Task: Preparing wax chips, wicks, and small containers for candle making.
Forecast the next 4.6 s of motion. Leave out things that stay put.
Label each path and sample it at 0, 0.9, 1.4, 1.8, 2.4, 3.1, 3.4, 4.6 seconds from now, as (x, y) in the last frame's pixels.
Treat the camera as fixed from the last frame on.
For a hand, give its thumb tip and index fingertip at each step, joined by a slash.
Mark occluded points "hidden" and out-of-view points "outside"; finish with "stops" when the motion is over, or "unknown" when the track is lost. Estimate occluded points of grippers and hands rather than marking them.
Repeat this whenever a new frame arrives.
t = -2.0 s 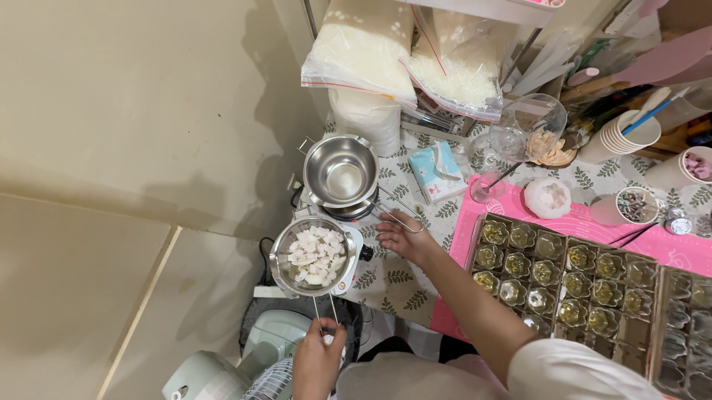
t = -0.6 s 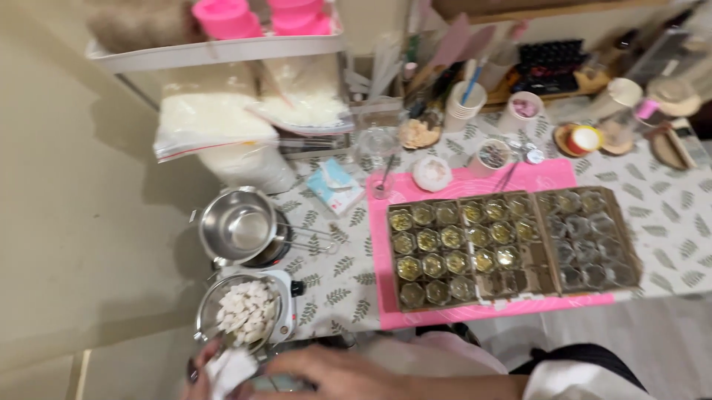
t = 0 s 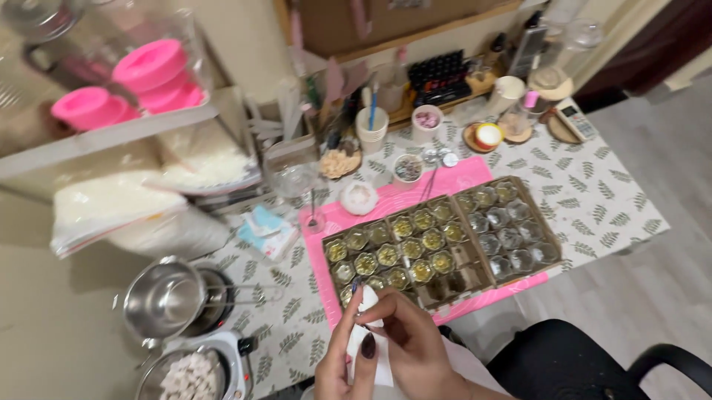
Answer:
white paper cup: (407, 171) (404, 177) (403, 165) (304, 241) (174, 272) (168, 276) (145, 277) (171, 240)
crumpled white tissue: (370, 328) (331, 307) (324, 338) (276, 348) outside outside outside outside
left hand: (366, 337)/(355, 294) (319, 313)/(322, 294) (309, 343)/(322, 325) (247, 355)/(277, 340) outside outside outside outside
right hand: (368, 336)/(367, 323) (408, 193)/(418, 157) (404, 184)/(404, 155) (315, 265)/(298, 223) (181, 287)/(153, 265) (169, 293)/(150, 264) (128, 295)/(131, 259) (155, 226)/(150, 224)

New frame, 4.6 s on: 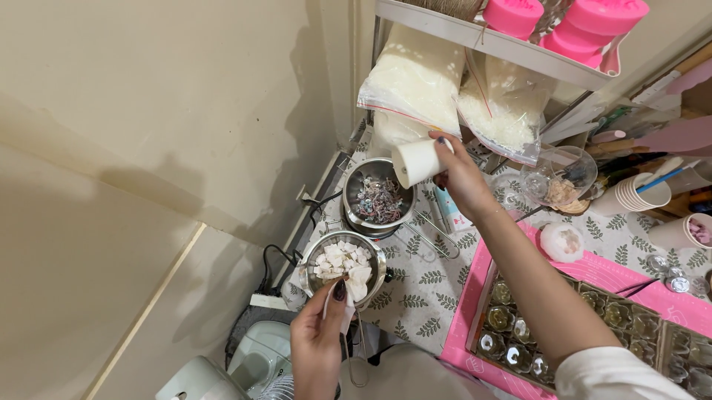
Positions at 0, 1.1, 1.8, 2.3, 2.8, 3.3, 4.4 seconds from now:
white paper cup: (419, 161) (437, 168) (398, 191) (404, 190) (398, 185) (404, 188) (559, 338)
crumpled white tissue: (349, 300) (344, 317) (336, 319) (331, 322) (314, 323) (312, 323) hidden
left hand: (339, 296)/(345, 281) (333, 294)/(347, 293) (348, 297)/(344, 286) (344, 298)/(341, 287) (327, 297)/(327, 288) (316, 294)/(319, 284) (554, 346)/(550, 299)
right hand: (437, 147)/(426, 139) (443, 143)/(409, 150) (409, 199)/(408, 165) (416, 200)/(410, 169) (418, 199)/(413, 170) (421, 198)/(416, 171) (617, 329)/(570, 295)

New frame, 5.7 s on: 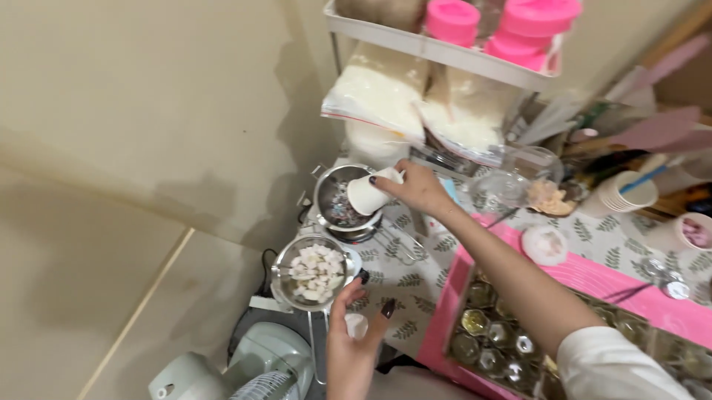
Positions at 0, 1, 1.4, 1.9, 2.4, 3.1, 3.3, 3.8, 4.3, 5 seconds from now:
white paper cup: (373, 191) (380, 178) (378, 191) (391, 167) (315, 213) (426, 274) (460, 288) (467, 276) (425, 250) (387, 243)
crumpled white tissue: (356, 326) (292, 274) (334, 257) (333, 203) (301, 256) (409, 315) (435, 322) (445, 312) (409, 299) (364, 285)
black tweezers: (627, 293) (627, 293) (627, 293) (627, 293) (627, 293) (627, 293) (634, 300) outside (472, 244) (380, 223)
left hand: (387, 316)/(359, 283) (304, 256)/(309, 237) (326, 219)/(354, 220) (325, 173)/(338, 181) (290, 199)/(322, 205) (395, 252)/(423, 256) (423, 270)/(444, 277) (432, 256)/(458, 269) (392, 245)/(419, 255) (352, 235)/(375, 242)
right hand: (378, 179)/(388, 178) (387, 139)/(380, 155) (373, 147)/(370, 166) (377, 136)/(372, 154) (451, 171)/(443, 174) (636, 299)/(650, 308) (621, 289)/(630, 300) (701, 271)/(697, 270) (467, 278)/(465, 261) (409, 252)/(398, 230)

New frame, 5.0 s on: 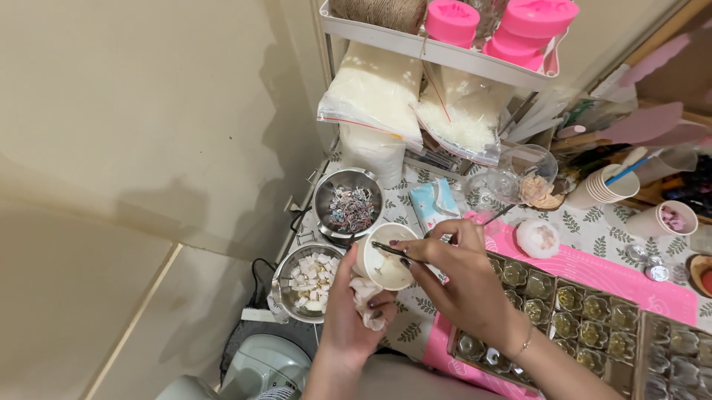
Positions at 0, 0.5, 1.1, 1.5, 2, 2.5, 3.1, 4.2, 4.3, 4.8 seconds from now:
white paper cup: (388, 257) (346, 206) (328, 195) (313, 189) (296, 186) (301, 237) (437, 288) (597, 222) stops
crumpled white tissue: (367, 302) (320, 232) (306, 216) (295, 208) (279, 197) (295, 275) (436, 318) (512, 334) (510, 334) (471, 339)
black tweezers: (398, 252) (371, 196) (358, 189) (371, 195) (382, 202) (406, 212) (511, 279) (605, 230) (546, 228) (485, 226)
left hand: (351, 249)/(376, 256) (319, 191)/(333, 199) (308, 179)/(319, 188) (316, 182)/(307, 171) (302, 180)/(287, 169) (275, 225)/(303, 222) (429, 265)/(454, 278) (518, 301)/(517, 292) (515, 302)/(515, 292) (476, 306)/(479, 298)
right hand: (415, 268)/(404, 246) (372, 210)/(376, 200) (362, 199)/(366, 191) (375, 206)/(377, 197) (381, 213)/(384, 204) (409, 220)/(410, 214) (517, 296)/(522, 285) (606, 233)/(606, 229) (557, 234)/(556, 229) (499, 230)/(502, 220)

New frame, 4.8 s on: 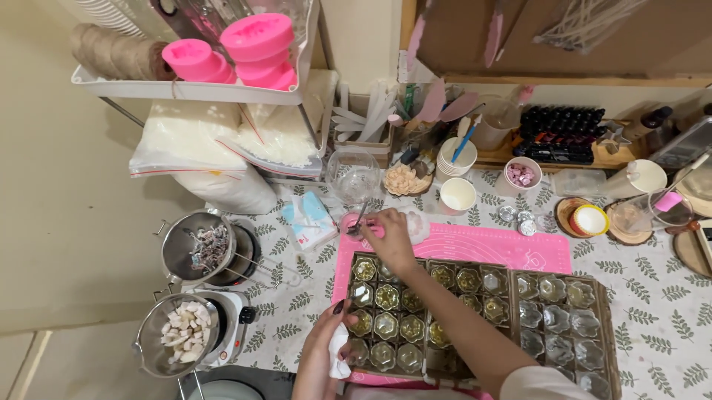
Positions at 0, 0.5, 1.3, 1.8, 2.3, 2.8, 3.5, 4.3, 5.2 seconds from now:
crumpled white tissue: (339, 350) (326, 347) (332, 330) (357, 276) (555, 277) (637, 259) (482, 270) (482, 267) outside
clear glass goblet: (355, 177) (351, 177) (357, 145) stops
left hand: (338, 315)/(349, 304) (321, 312)/(333, 301) (325, 307)/(332, 286) (355, 275)/(378, 259) (346, 251)/(363, 236) (386, 257)/(395, 243) (485, 285)/(496, 242) (468, 262)/(460, 235) (562, 303)/(546, 244)
right hand: (365, 229)/(368, 218) (367, 160)/(361, 159) (382, 215)/(390, 188) (369, 297)/(355, 276) (552, 261)/(535, 259) (640, 262)/(626, 246) (498, 266)/(482, 244) (488, 280)/(486, 255) outside

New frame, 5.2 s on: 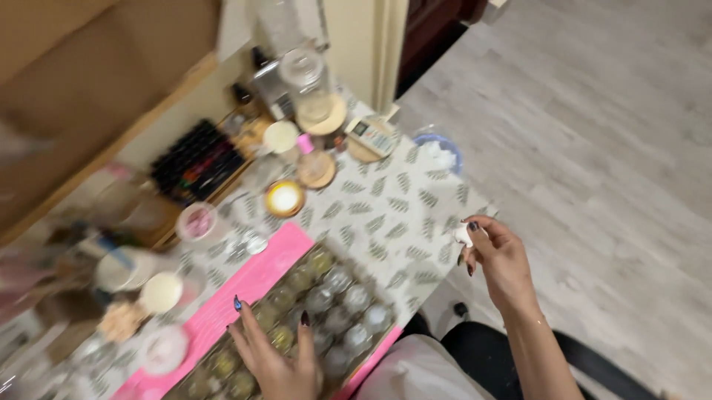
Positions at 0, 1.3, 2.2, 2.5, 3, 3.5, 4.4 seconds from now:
crumpled white tissue: (465, 234) (436, 145) hidden hidden hidden hidden hidden
long metal spoon: (140, 379) (140, 379) (140, 379) (140, 379) (140, 379) (140, 379) outside
left hand: (306, 329)/(244, 309) (384, 230)/(378, 212) outside outside outside outside outside
right hand: (472, 231)/(463, 228) (470, 156)/(479, 154) (279, 356)/(280, 353) outside outside (152, 374)/(148, 347) outside

